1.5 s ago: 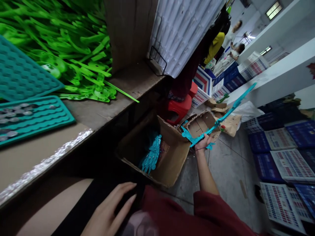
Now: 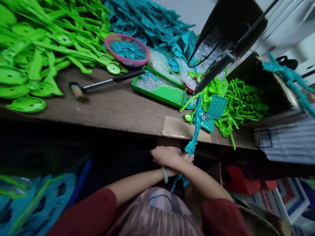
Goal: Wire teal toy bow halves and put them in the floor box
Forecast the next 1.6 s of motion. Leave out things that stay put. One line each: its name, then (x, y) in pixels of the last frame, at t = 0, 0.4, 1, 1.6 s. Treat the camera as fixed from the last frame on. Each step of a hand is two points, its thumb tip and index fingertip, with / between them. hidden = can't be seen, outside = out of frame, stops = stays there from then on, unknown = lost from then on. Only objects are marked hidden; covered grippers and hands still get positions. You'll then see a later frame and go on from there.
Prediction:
teal toy bow half: (194, 139) (181, 127) (153, 112) (141, 111)
left hand: (179, 136)/(177, 140) (188, 141)/(186, 147) (191, 145)/(186, 141) (183, 144)/(179, 146)

